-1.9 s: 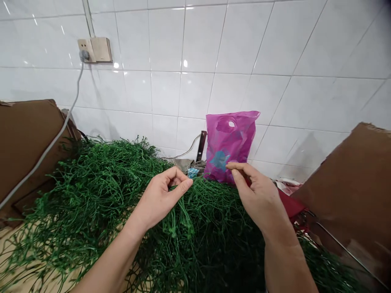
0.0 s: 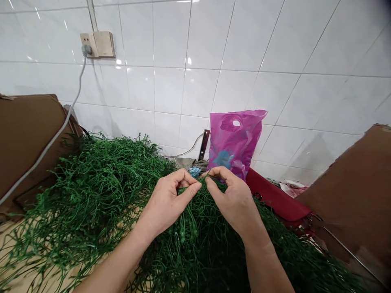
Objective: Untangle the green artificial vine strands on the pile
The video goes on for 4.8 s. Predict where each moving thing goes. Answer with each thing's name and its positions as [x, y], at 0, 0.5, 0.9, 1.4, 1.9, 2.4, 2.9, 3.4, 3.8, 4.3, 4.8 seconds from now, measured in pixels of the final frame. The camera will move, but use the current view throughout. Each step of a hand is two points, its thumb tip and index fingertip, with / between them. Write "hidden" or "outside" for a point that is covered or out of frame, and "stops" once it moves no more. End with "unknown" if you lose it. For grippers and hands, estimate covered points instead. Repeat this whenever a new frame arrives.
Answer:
green artificial vine strand bunch: [189, 203] [187, 205] [205, 226] [188, 202] [191, 198] [191, 197] [195, 194] [193, 194] [193, 196] [191, 193] [189, 195]
left hand: [200, 182]/[194, 190] [198, 181]/[193, 189] [213, 197]/[209, 207] [196, 175]/[192, 183] [198, 179]/[195, 185] [197, 180]/[196, 179] [201, 182]/[198, 183] [199, 182]/[199, 187] [197, 175]/[193, 180] [200, 177]/[194, 180] [202, 177]/[199, 180]
right hand: [207, 178]/[205, 178] [208, 176]/[207, 187] [228, 171]/[223, 181] [225, 174]/[221, 173] [208, 179]/[202, 182] [196, 184]/[196, 184] [200, 185]/[196, 189] [200, 179]/[198, 182] [222, 170]/[218, 166] [197, 182]/[195, 186] [199, 181]/[199, 183]

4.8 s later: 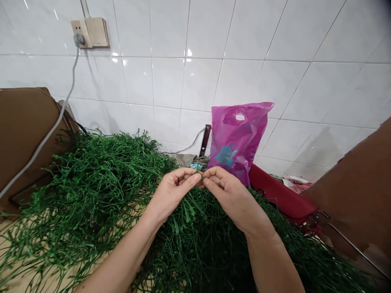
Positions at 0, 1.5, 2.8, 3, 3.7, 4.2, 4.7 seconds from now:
green artificial vine strand bunch: [191, 194] [187, 189] [182, 179] [185, 179] [196, 180] [197, 178] [200, 183]
left hand: [204, 174]/[201, 177] [191, 164]/[193, 169] [190, 182]/[184, 182] [194, 185]/[188, 186] [196, 182]/[190, 191] [197, 181]/[192, 189] [197, 182]/[194, 189]
right hand: [201, 178]/[201, 180] [196, 179]/[192, 185] [212, 170]/[208, 169] [203, 172]/[197, 170] [207, 175]/[202, 176] [206, 173]/[204, 173] [209, 177]/[206, 177]

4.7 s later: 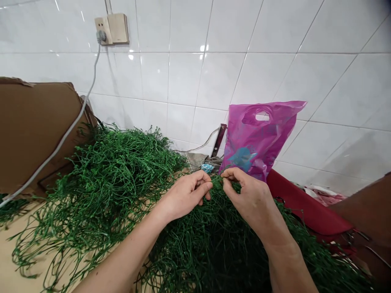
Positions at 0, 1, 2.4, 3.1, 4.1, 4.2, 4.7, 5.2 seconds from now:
green artificial vine strand bunch: [215, 185] [216, 179] [216, 173] [219, 178] [223, 181] [223, 181] [217, 174] [216, 173]
left hand: [212, 184]/[209, 190] [218, 180]/[213, 189] [215, 175]/[209, 189] [220, 180]/[214, 194] [221, 181]/[215, 196] [221, 182]/[215, 198] [213, 177]/[205, 191] [215, 179]/[206, 184]
right hand: [226, 180]/[221, 179] [238, 176]/[228, 174] [241, 173]/[233, 170] [227, 169]/[224, 182] [223, 184]/[219, 191] [224, 185]/[220, 189] [220, 175]/[219, 182] [220, 179]/[214, 180]

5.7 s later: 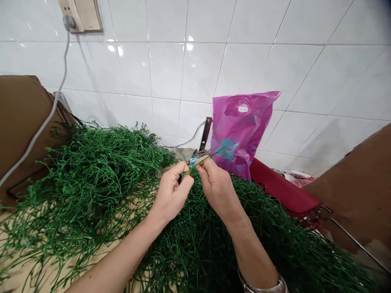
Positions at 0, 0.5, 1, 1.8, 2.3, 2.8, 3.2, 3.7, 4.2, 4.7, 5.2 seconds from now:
green artificial vine strand bunch: [197, 164] [197, 168] [200, 164] [181, 159] [191, 162] [194, 162] [196, 166] [195, 167] [176, 162] [188, 160] [183, 168]
left hand: [189, 175]/[183, 183] [196, 171]/[197, 184] [196, 167]/[193, 183] [184, 154]/[188, 159] [194, 163]/[194, 171] [198, 168]/[196, 170] [200, 174]/[195, 174] [197, 175]/[187, 191] [186, 160]/[183, 173] [195, 167]/[194, 169] [181, 152]/[183, 162]
right hand: [198, 166]/[196, 172] [240, 164]/[232, 161] [200, 169]/[200, 181] [230, 163]/[224, 161] [201, 170]/[198, 176] [198, 172]/[195, 170] [203, 177]/[199, 173] [196, 178]/[195, 194] [225, 170]/[217, 167] [191, 173]/[185, 162] [186, 185]/[189, 203]

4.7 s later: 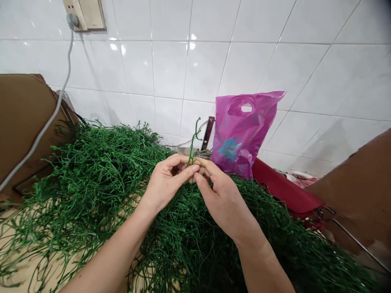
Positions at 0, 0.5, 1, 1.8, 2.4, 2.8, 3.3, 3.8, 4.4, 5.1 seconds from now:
green artificial vine strand bunch: [191, 160] [187, 167] [181, 158] [213, 166] [210, 161] [207, 165] [201, 168] [216, 166] [218, 171] [207, 162]
left hand: [199, 167]/[198, 168] [185, 151]/[187, 161] [186, 151]/[189, 157] [204, 177]/[206, 168] [203, 170]/[202, 171] [200, 169]/[199, 180] [201, 167]/[200, 180] [204, 172]/[202, 183] [210, 179]/[202, 193] [204, 173]/[200, 174]
right hand: [195, 172]/[188, 161] [190, 184]/[194, 202] [229, 166]/[224, 157] [218, 155]/[215, 166] [210, 163]/[207, 161] [209, 169]/[207, 166] [240, 171]/[234, 168] [212, 167]/[210, 172] [226, 168]/[221, 167] [210, 168]/[206, 165]

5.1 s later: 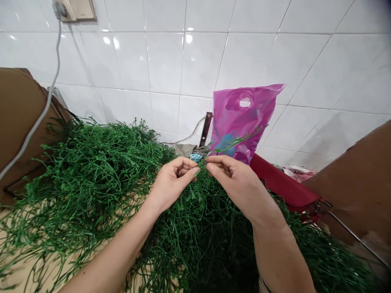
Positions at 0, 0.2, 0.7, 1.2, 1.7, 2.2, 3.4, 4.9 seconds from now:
green artificial vine strand bunch: [205, 159] [206, 158] [203, 158] [214, 162] [228, 160] [210, 157] [212, 157] [203, 158]
left hand: [202, 169]/[197, 170] [201, 169]/[198, 169] [195, 165]/[193, 166] [197, 171]/[196, 176] [201, 167]/[197, 171] [200, 167]/[196, 168] [199, 169]/[201, 179] [200, 167]/[196, 167]
right hand: [207, 164]/[204, 161] [203, 164]/[203, 166] [204, 160]/[201, 165] [206, 167]/[203, 167] [234, 162]/[230, 162] [204, 158]/[200, 163] [207, 162]/[201, 171] [206, 165]/[201, 167]

